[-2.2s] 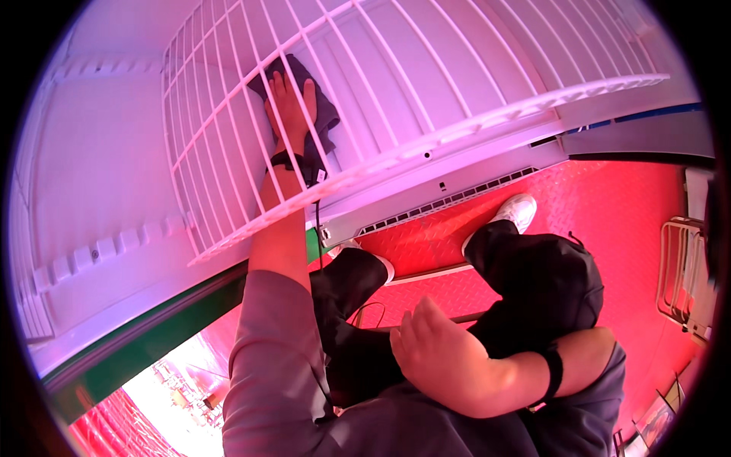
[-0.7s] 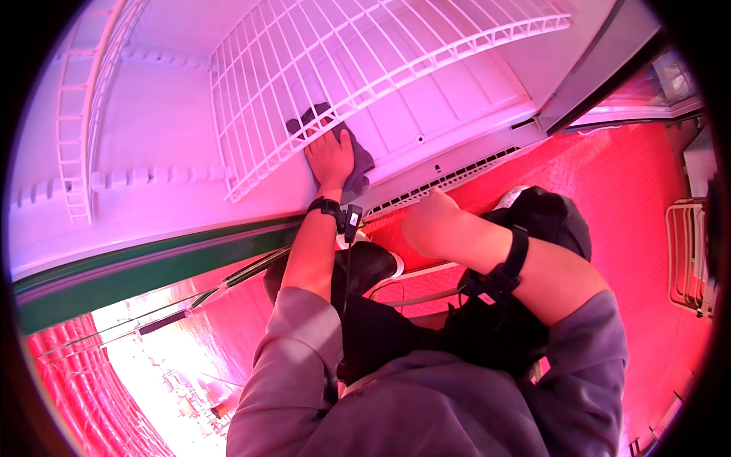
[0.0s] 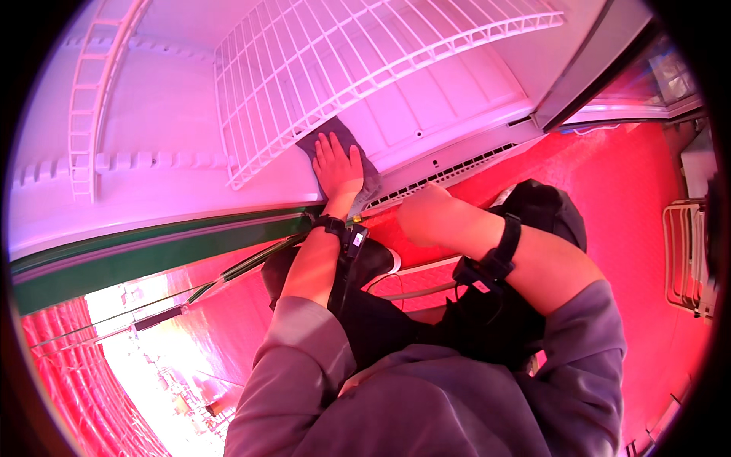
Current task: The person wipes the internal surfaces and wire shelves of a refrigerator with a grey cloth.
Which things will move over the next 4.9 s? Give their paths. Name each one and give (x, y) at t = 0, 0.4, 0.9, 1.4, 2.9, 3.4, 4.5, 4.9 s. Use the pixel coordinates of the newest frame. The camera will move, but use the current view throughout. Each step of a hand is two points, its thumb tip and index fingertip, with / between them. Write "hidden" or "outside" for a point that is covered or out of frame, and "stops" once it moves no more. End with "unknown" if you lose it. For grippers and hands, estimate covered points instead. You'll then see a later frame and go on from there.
grey cloth: (340, 160) (341, 159) (341, 157) (336, 145) (319, 113) stops
right hand: (415, 234)/(419, 227) (418, 239)/(418, 233) (423, 264)/(419, 250) (421, 297)/(412, 276) (350, 317)/(345, 313) (370, 312)/(375, 291) (387, 358)/(390, 350) (425, 253)/(431, 250)

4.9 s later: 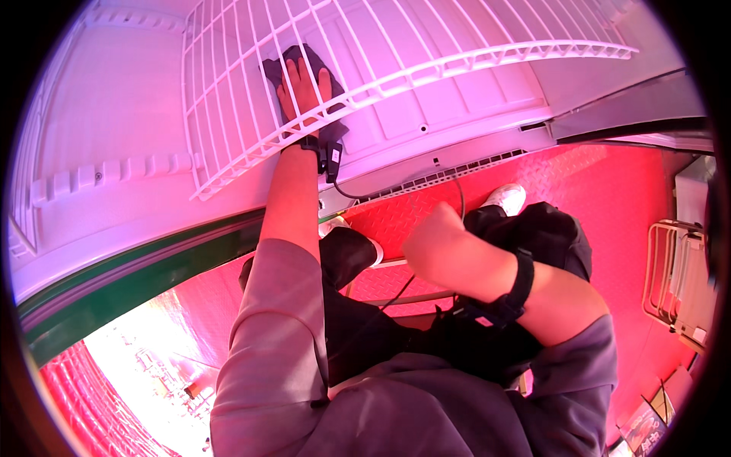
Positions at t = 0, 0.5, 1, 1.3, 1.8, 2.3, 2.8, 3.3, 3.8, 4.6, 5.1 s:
grey cloth: (306, 90) (310, 88) (306, 76) (307, 68) (299, 71) (305, 83) (320, 116) (326, 129) (332, 144) (362, 150) (361, 142)
left hand: (323, 70)/(298, 58) (326, 68)/(303, 55) (322, 57)/(300, 45) (321, 48)/(299, 37) (312, 48)/(290, 38) (321, 66)/(298, 53) (335, 96)/(309, 81) unknown
right hand: (423, 266)/(429, 261) (416, 288)/(421, 279) (423, 314)/(400, 287) (423, 317)/(402, 290) (423, 314)/(402, 285) (424, 277)/(424, 266) (418, 251)/(416, 243) (415, 249)/(412, 239) (413, 258)/(402, 241) (411, 248)/(406, 238) (402, 259)/(399, 250)

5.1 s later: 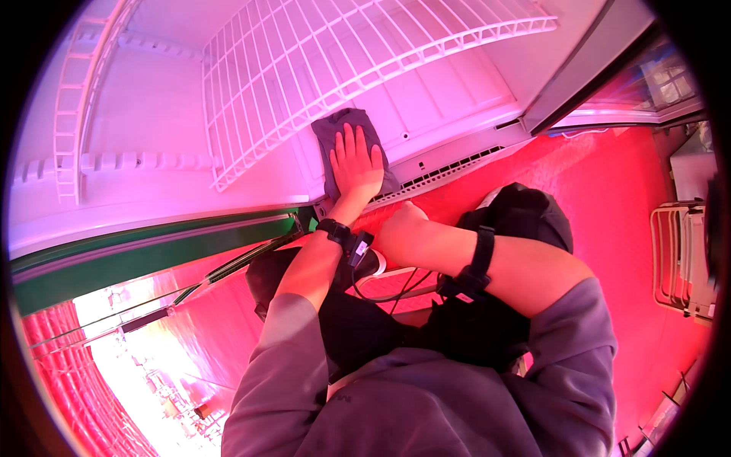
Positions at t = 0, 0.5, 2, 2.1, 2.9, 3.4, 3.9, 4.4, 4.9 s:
grey cloth: (354, 154) (348, 139) (315, 82) (313, 82) (321, 91) (337, 123) (345, 143) (355, 166) (355, 165)
left hand: (375, 148)/(357, 126) (365, 123)/(348, 104) (331, 68)/(321, 53) (330, 68)/(320, 53) (337, 78)/(324, 64) (355, 106)/(338, 89) (364, 132)/(347, 111) (379, 169)/(364, 145) (377, 164)/(364, 143)
right hand: (393, 253)/(392, 247) (406, 271)/(405, 264) (418, 290)/(401, 271) (412, 273)/(401, 257) (414, 292)/(404, 275) (410, 273)/(403, 262) (413, 285)/(411, 278) (436, 310)/(427, 303) (423, 302)/(418, 299)

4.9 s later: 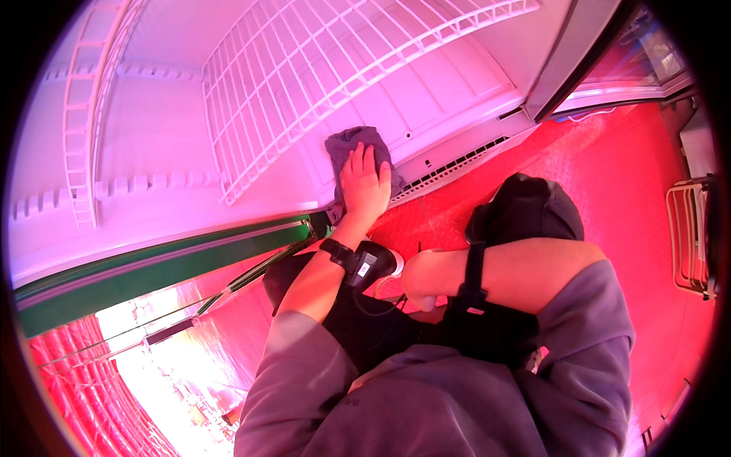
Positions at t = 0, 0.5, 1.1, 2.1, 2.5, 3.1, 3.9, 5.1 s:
grey cloth: (362, 168) (368, 168) (374, 158) (371, 155) (372, 165) (375, 152) (369, 153) (351, 127)
left hand: (384, 165)/(369, 146) (350, 135)/(346, 134) (351, 120)/(341, 124) (343, 120)/(338, 121) (354, 136)/(348, 151) (349, 117)/(339, 120) (337, 116)/(334, 125) (412, 299)/(403, 285)
right hand: (437, 300)/(433, 297) (446, 303)/(439, 292) (439, 282)/(437, 273) (436, 280)/(433, 271) (435, 273)/(431, 263) (440, 278)/(436, 267) (418, 240)/(418, 234) (329, 136)/(329, 107)

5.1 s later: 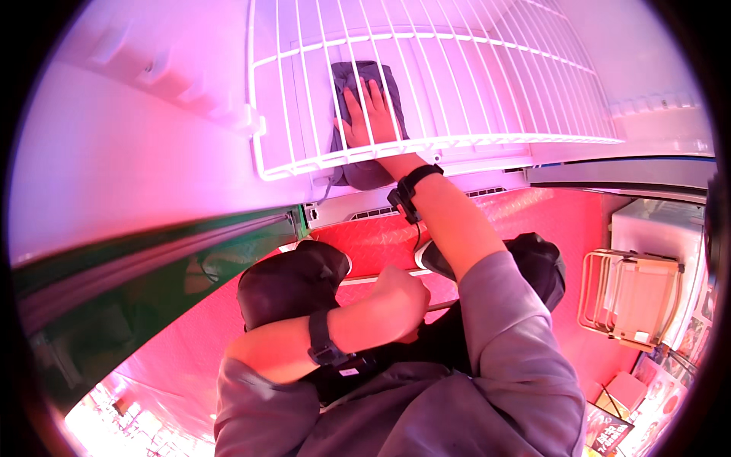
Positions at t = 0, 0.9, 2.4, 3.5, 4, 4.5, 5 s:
grey cloth: (367, 121) (354, 75) (402, 132) (408, 145) (408, 146) (404, 141) (396, 112)
left hand: (411, 323)/(399, 308) (411, 313)/(401, 299) (406, 271)/(407, 273) (410, 272)/(414, 262) (407, 271)/(411, 267) (410, 280)/(411, 280) (413, 285)/(408, 281)
right hand: (338, 120)/(351, 88) (332, 68)/(338, 42) (387, 133)/(402, 100) (391, 160)/(404, 123) (386, 159)/(401, 119) (379, 143)/(394, 106) (368, 110)/(382, 75)

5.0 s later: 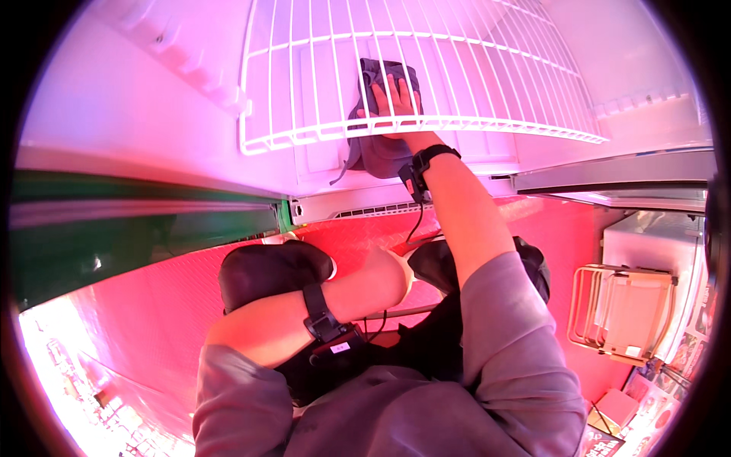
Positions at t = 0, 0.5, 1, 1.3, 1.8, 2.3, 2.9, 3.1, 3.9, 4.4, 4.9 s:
grey cloth: (386, 118) (381, 94) (375, 73) (406, 72) (412, 95) (420, 133) (423, 135) stops
left hand: (392, 286)/(388, 283) (386, 310)/(390, 295) (392, 294)/(387, 283) (396, 296)/(388, 281) (397, 291)/(385, 280) (383, 269)/(379, 266) (388, 270)/(383, 273) (393, 263)/(387, 265) (293, 97)/(310, 69) (302, 109)/(313, 70) (299, 110)/(304, 68)

